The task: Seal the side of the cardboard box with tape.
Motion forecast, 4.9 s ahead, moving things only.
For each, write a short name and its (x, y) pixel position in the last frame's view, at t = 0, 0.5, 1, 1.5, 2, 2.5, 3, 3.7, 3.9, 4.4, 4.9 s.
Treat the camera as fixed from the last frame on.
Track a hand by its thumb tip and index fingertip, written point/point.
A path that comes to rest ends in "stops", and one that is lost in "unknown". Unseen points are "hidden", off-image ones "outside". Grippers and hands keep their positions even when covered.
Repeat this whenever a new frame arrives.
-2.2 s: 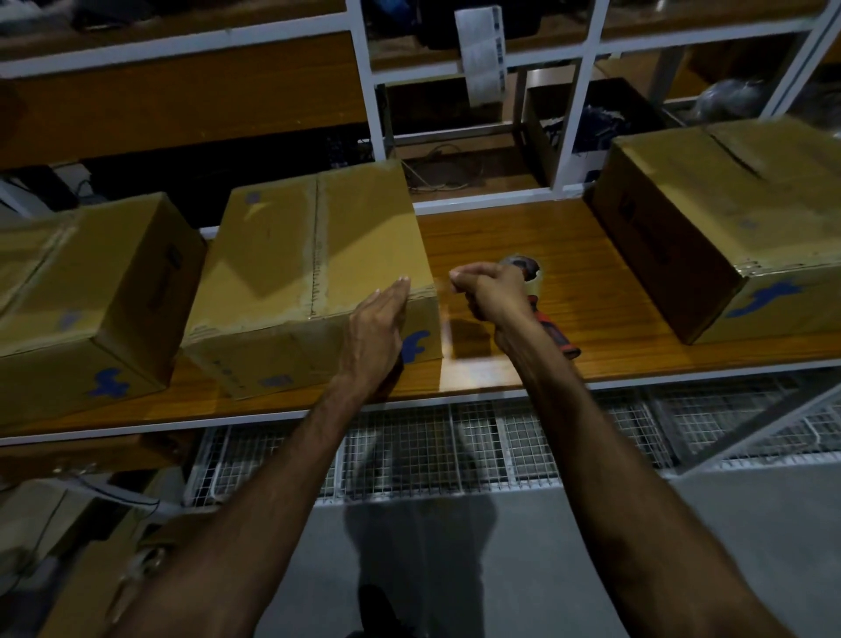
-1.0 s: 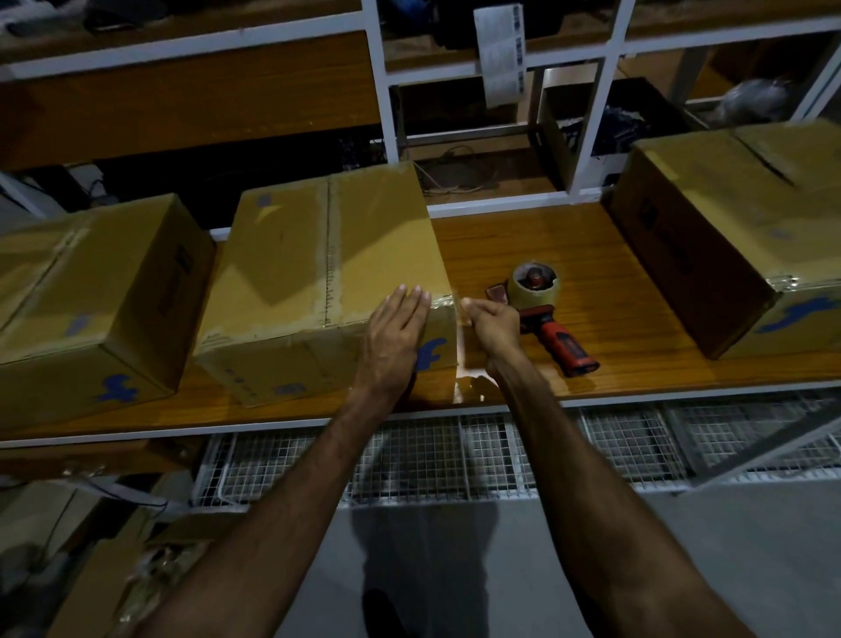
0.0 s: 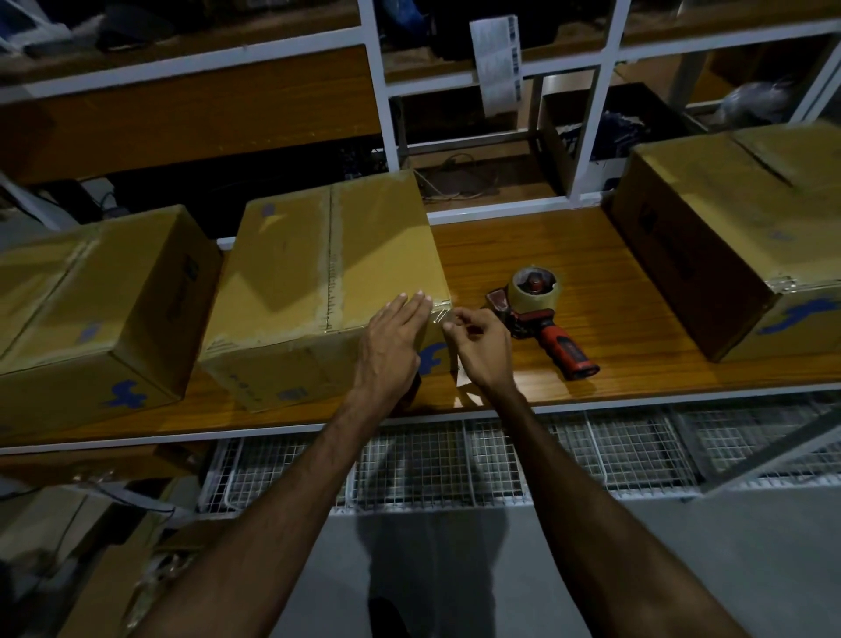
left hand: (402, 347)/(424, 296) (398, 343)/(415, 289) (414, 342)/(423, 288) (402, 367)/(419, 325) (393, 375)/(410, 341) (176, 405)/(186, 351) (211, 373)/(214, 348) (220, 357)/(202, 361) (218, 358)/(199, 364) (218, 360)/(196, 368) (219, 359)/(186, 364)
right hand: (446, 321)/(451, 312) (464, 322)/(468, 287) (438, 311)/(440, 298) (445, 310)/(441, 294) (443, 333)/(441, 302) (392, 325)/(378, 306) (283, 336)/(280, 333) (232, 356)/(251, 349) (242, 355)/(265, 346) (351, 334)/(370, 319) (419, 307)/(436, 286)

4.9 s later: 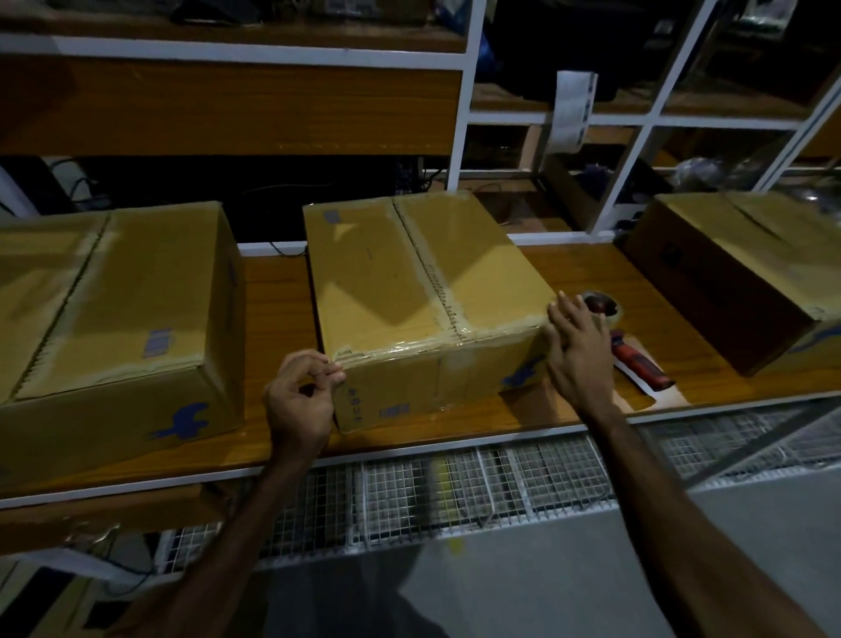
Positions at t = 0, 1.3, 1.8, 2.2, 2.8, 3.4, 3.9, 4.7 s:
cardboard box with blue logo: (423, 303) (423, 303) (423, 303) (423, 303) (423, 303) (423, 303) (423, 303) (441, 321)
left hand: (338, 374)/(331, 378) (368, 380)/(386, 363) (485, 336)/(470, 308) (434, 267)/(424, 250) (406, 212)/(386, 200) (401, 213)/(383, 215) (344, 226)/(317, 210) (358, 384)/(351, 394)
right hand: (553, 323)/(553, 303) (533, 315)/(577, 306) (521, 323)/(537, 283) (466, 311)/(466, 321) (422, 263)/(436, 277) (416, 215)/(423, 202) (465, 230)/(477, 225) (574, 342)/(565, 343)

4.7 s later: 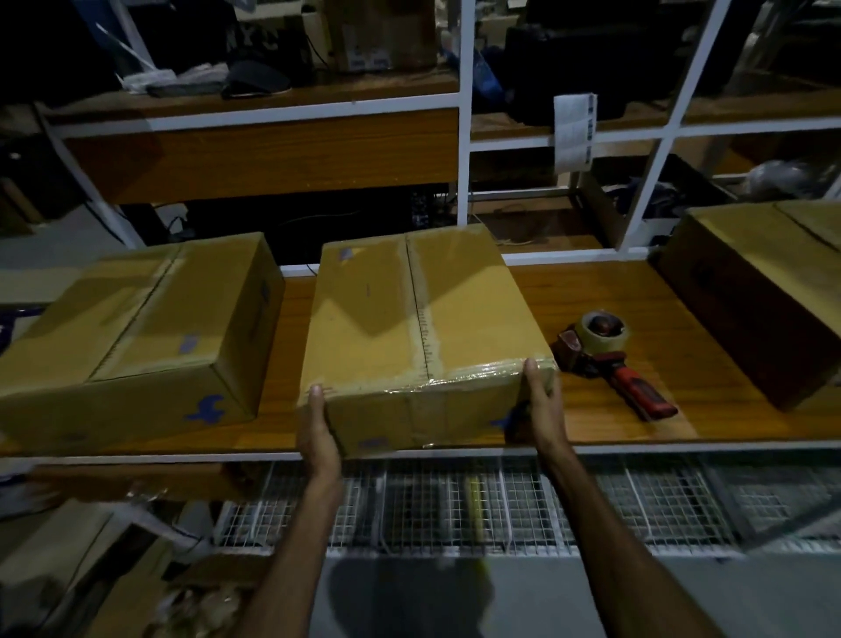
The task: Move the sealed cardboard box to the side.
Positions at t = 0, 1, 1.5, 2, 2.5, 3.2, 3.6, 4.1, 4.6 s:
cardboard box with blue logo: (423, 335) (512, 342) (717, 282) outside (823, 243) (803, 223) stops
cardboard box with blue logo: (142, 339) (142, 339) (142, 339) (142, 339) (142, 339) (142, 339) (142, 339) (142, 339) (162, 338)
left hand: (318, 385)/(330, 395) (306, 430)/(332, 404) (587, 308)/(574, 302) outside/(816, 255) outside (737, 422)/(726, 412) (499, 450)/(485, 436) (254, 455)/(246, 442) (203, 339)/(193, 334)
right hand: (528, 359)/(544, 362) (689, 521)/(711, 495) outside outside outside outside (615, 405)/(608, 410) (320, 341)/(312, 340) (219, 251)/(220, 253)

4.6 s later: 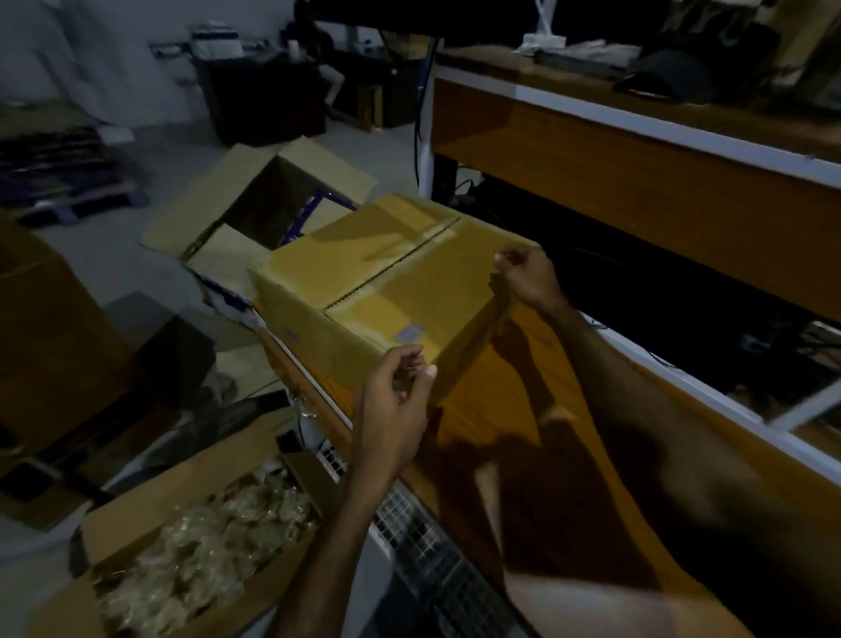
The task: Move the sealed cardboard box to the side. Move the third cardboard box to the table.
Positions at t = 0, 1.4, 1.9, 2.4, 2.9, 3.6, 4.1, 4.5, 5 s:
cardboard box with blue logo: (394, 292) (437, 384) (616, 532) (675, 562) (666, 542) (707, 551) (741, 569) (771, 587) (771, 587)
left hand: (427, 364)/(422, 346) (322, 379)/(318, 382) (457, 460)/(456, 467) (534, 486)/(530, 445) (591, 487)/(559, 430) (636, 501)/(596, 441) (687, 549)/(646, 483) (795, 451)/(759, 522) (769, 488)/(771, 531)
right hand: (496, 256)/(494, 257) (512, 444)/(577, 479) outside outside outside outside outside outside outside

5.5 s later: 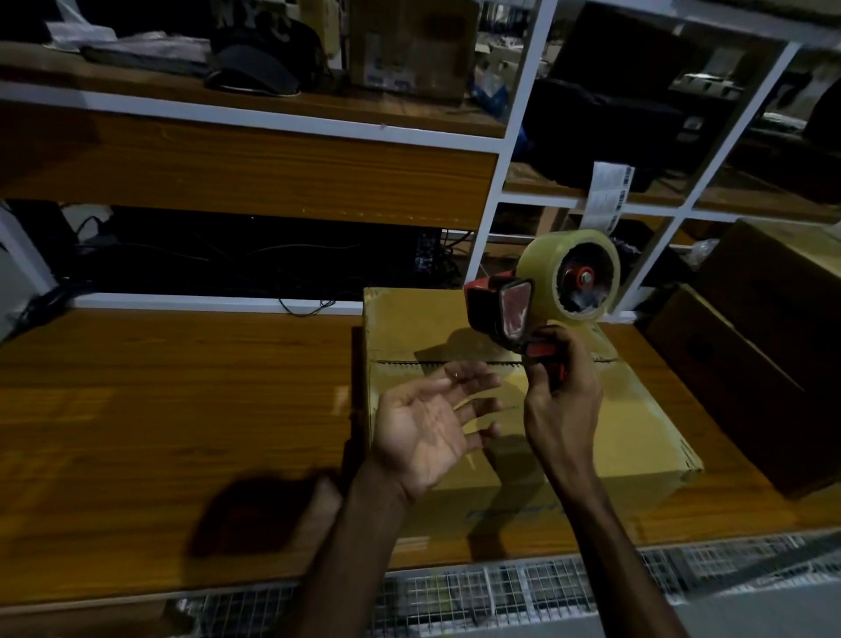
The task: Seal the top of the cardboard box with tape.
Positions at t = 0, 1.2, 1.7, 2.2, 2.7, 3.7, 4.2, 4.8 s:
red tape dispenser with tape roll: (545, 297) (457, 265) (465, 277) (459, 307) (457, 310) (503, 321) (572, 320) (646, 319)
left hand: (452, 377)/(489, 371) (330, 353)/(336, 354) (347, 358)/(352, 368) (358, 367)/(364, 373) (384, 372)/(376, 347) (389, 392)/(389, 347) (400, 383)/(383, 347) (691, 392)/(597, 349)
right hand: (535, 364)/(538, 332) (471, 314)/(469, 292) (494, 325)/(475, 291) (479, 343)/(477, 309) (485, 344)/(477, 317) (550, 353)/(542, 320) unknown

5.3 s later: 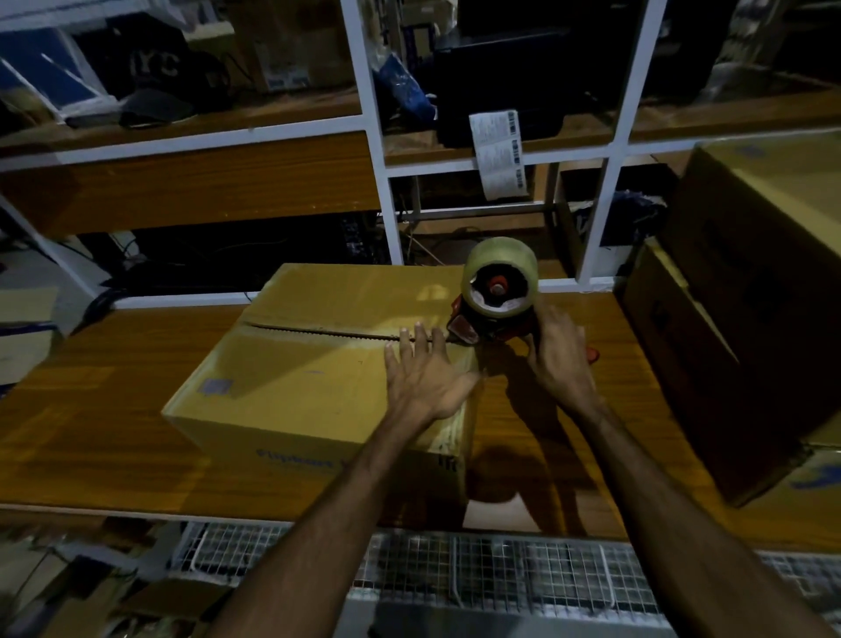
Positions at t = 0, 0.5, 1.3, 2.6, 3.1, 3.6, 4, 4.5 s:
cardboard box with blue logo: (339, 371) (309, 366) (296, 360) stops
red tape dispenser with tape roll: (497, 293) (508, 306) (457, 332) (510, 350) (510, 363) (517, 377) stops
left hand: (484, 365)/(434, 323) (423, 365)/(391, 322) (416, 369)/(387, 324) (409, 374)/(404, 325) (409, 375)/(404, 326) (410, 362)/(404, 327) (404, 366)/(409, 334) (300, 325)/(286, 299)
right hand: (528, 337)/(527, 300) (545, 362)/(554, 307) (496, 365)/(505, 316) (507, 383)/(513, 381) (521, 399)/(527, 392) (402, 352)/(412, 338) (405, 340)/(419, 339) (408, 352)/(417, 345)

